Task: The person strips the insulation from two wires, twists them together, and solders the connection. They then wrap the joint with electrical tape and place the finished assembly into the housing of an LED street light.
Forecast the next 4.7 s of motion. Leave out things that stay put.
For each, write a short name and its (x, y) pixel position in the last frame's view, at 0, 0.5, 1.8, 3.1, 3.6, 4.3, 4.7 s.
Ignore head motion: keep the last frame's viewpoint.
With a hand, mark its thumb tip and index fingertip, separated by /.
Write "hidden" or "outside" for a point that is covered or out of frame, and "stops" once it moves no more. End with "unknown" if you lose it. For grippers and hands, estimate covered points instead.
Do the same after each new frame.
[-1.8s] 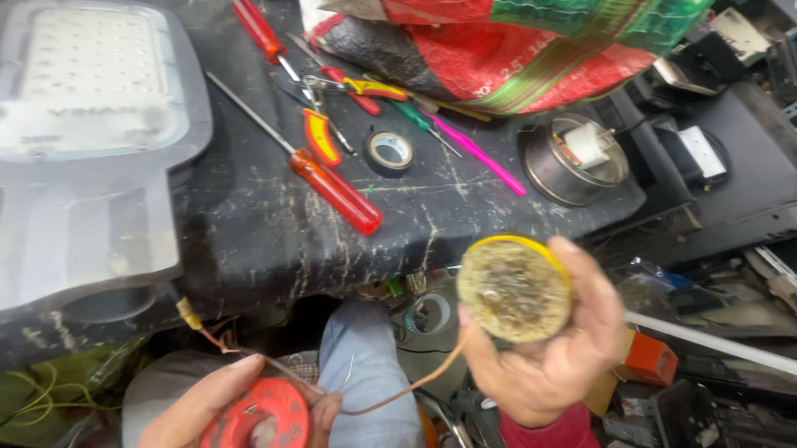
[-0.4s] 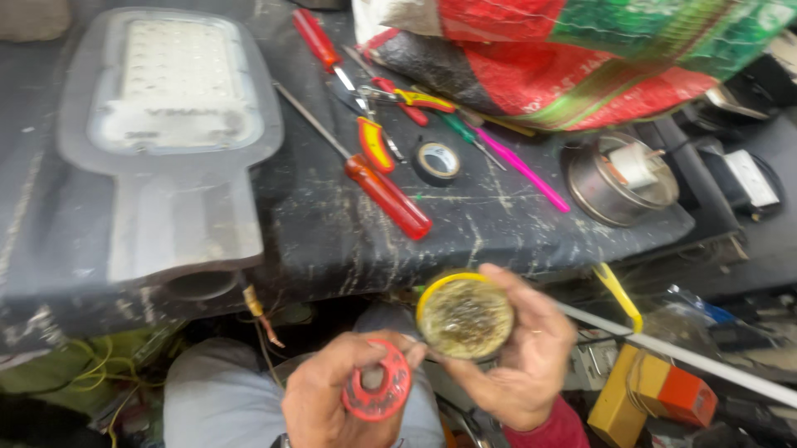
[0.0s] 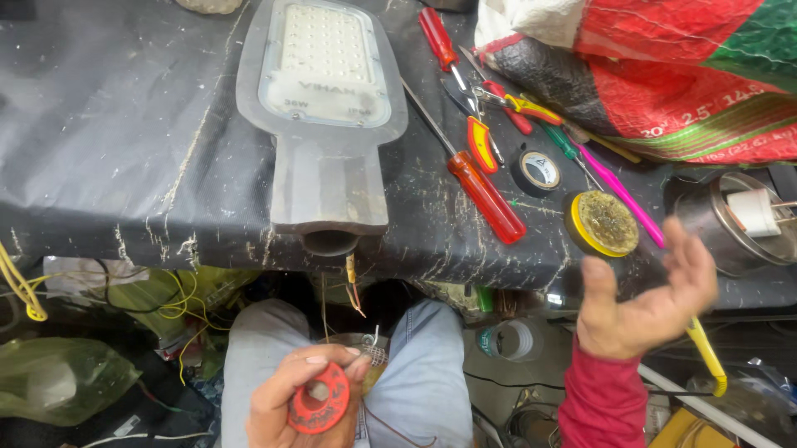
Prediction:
red spool of solder wire: (319, 398) (295, 358) (292, 346) (296, 341) (300, 334) (55, 145) (110, 120)
yellow soldering iron: (697, 333) (695, 334) (511, 281) (496, 284) (494, 283) (486, 284) (501, 285)
left hand: (369, 362)/(316, 355) (343, 345)/(302, 318) (336, 339)/(304, 313) (337, 333)/(308, 310) (339, 327)/(310, 304) (97, 179)/(57, 138) (125, 153)/(89, 131)
right hand: (598, 263)/(682, 254) (735, 367)/(693, 342) (539, 278)/(533, 264) (529, 286)/(523, 268) (530, 284)/(524, 265) (522, 285)/(517, 267) (556, 285)/(541, 268)

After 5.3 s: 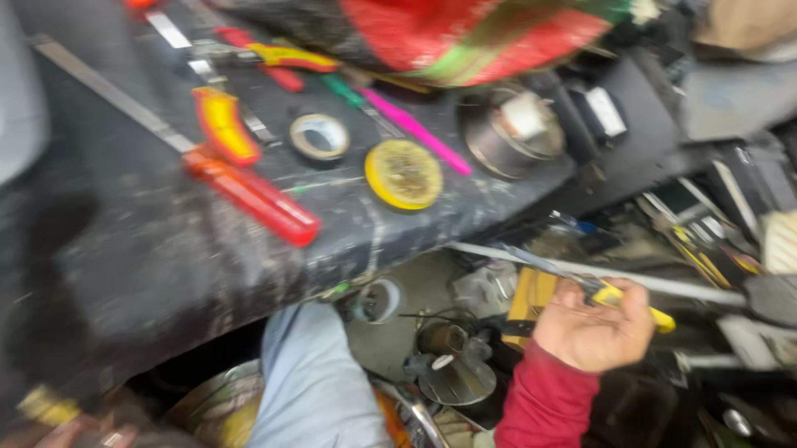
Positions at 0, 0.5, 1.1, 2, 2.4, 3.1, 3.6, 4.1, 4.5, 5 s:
yellow soldering iron: (592, 289) (564, 262) (535, 238) stops
lamp cable with spliced brown wires: (87, 429) (102, 414) (122, 395) (163, 370) (167, 367) (169, 368) (161, 369) (169, 347) (166, 355) (168, 355)
right hand: (639, 295)/(619, 293) (568, 253)/(559, 253) (420, 273)/(428, 266) (197, 368)/(208, 338) (192, 366)/(203, 326) (190, 316)/(179, 316) (159, 323)/(161, 322) (161, 322)/(158, 316) (182, 368)/(174, 339) (184, 340)/(184, 351)

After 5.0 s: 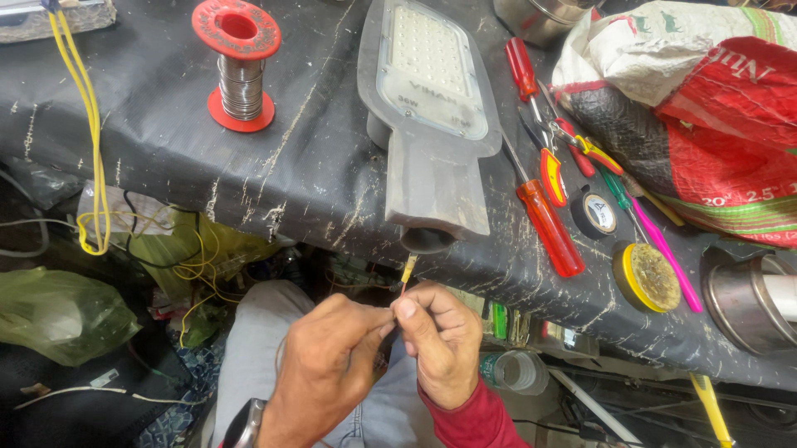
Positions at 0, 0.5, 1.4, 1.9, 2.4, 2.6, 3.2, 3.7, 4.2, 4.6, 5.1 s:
roll of black electrical tape: (595, 214) (595, 214) (595, 214) (595, 214) (578, 220) (652, 197) (403, 330) (402, 328) (397, 323) (362, 299) (335, 299)
lamp cable with spliced brown wires: (396, 307) (393, 303) (382, 293) (394, 299) (331, 312) (366, 291) (384, 299) (386, 302) (386, 303) (376, 310) (365, 306)
left hand: (383, 326)/(389, 314) (381, 327)/(377, 308) (375, 314)/(378, 293) (392, 312)/(380, 287) (328, 311)/(319, 303) (320, 302)/(325, 283) (355, 305)/(365, 292) (374, 308)/(368, 293) (379, 322)/(375, 311) (375, 328)/(357, 346) (374, 330)/(373, 325)
right hand: (407, 303)/(397, 311) (436, 314)/(427, 289) (395, 297)/(389, 284) (431, 306)/(433, 289) (571, 240)/(580, 222) (623, 235)/(630, 222) (423, 358)/(418, 340) (419, 346)/(411, 344) (414, 341)/(400, 340) (387, 329)/(371, 315) (376, 302)/(371, 293)

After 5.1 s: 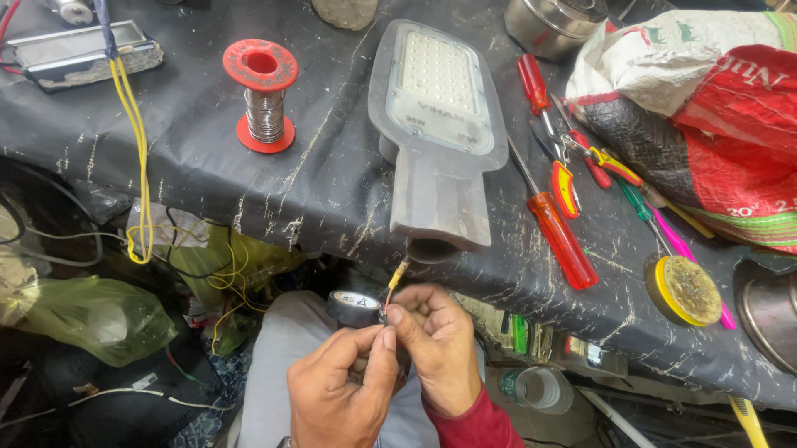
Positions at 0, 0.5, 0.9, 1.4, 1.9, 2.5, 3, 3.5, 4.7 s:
roll of black electrical tape: (355, 307) (412, 327) (360, 296) (378, 309) (354, 299) (390, 322) (391, 322) (350, 298) (367, 298)
lamp cable with spliced brown wires: (384, 314) (394, 304) (384, 315) (397, 302) (383, 310) (375, 308) (375, 308) (370, 308) (388, 318)
left hand: (391, 336)/(390, 331) (382, 326)/(386, 327) (378, 328)/(384, 334) (382, 328)/(385, 329) (375, 330)/(383, 335) (370, 331)/(360, 313) (361, 327)/(359, 324) (367, 328)/(368, 333) (374, 336)/(381, 342)
right hand: (394, 310)/(390, 302) (443, 305)/(384, 305) (403, 316)/(385, 287) (444, 303)/(381, 266) (396, 318)/(380, 275) (409, 337)/(403, 313) (409, 324)/(398, 319) (385, 312)/(376, 283) (393, 324)/(379, 290)

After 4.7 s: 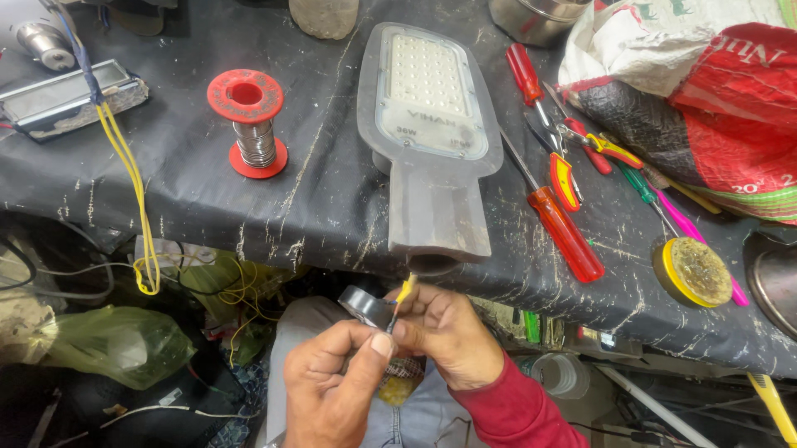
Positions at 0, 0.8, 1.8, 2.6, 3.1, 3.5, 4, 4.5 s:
roll of black electrical tape: (366, 307) (385, 336) (403, 300) (394, 309) (383, 312) (429, 345) (434, 339) hidden
lamp cable with spliced brown wires: (391, 322) (405, 310) (405, 316) (414, 311) (413, 315) (422, 308) stops
left hand: (379, 342)/(387, 347) (385, 343)/(399, 331) (405, 345)/(395, 337) (409, 347)/(403, 333) (416, 346)/(412, 325) (397, 351)/(395, 325) (404, 334)/(412, 318) (412, 329)/(408, 325)
right hand: (396, 329)/(380, 294) (432, 347)/(391, 288) (390, 396)/(389, 320) (410, 323)/(407, 324) (422, 339)/(406, 273) (425, 371)/(407, 269) (445, 367)/(442, 346) (431, 323)/(420, 327)

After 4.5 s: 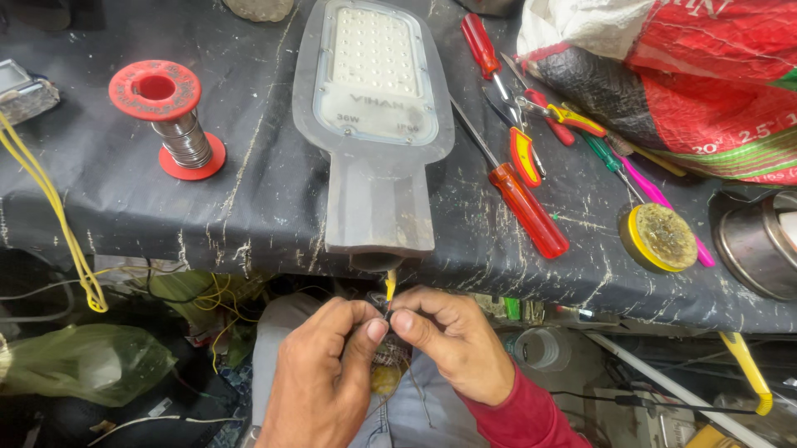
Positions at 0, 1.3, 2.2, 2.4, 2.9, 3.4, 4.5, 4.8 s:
roll of black electrical tape: hidden (334, 310) (321, 304) (336, 293) (306, 311) (367, 321) (333, 320) (334, 282)
lamp cable with spliced brown wires: (389, 307) (334, 308) (330, 295) (347, 291) (354, 279) (351, 280) (331, 295) (343, 291)
left hand: (379, 324)/(376, 320) (355, 325)/(338, 282) (374, 341)/(313, 311) (363, 323)/(318, 258) (334, 339)/(288, 285) (385, 341)/(360, 283) (355, 342)/(311, 291) (356, 322)/(331, 321)
right hand: (398, 317)/(390, 320) (366, 318)/(349, 295) (348, 302)/(373, 305) (358, 302)/(385, 301) (366, 290)/(378, 284) (365, 287)/(375, 280) (351, 313)/(334, 303) (352, 298)/(354, 285)

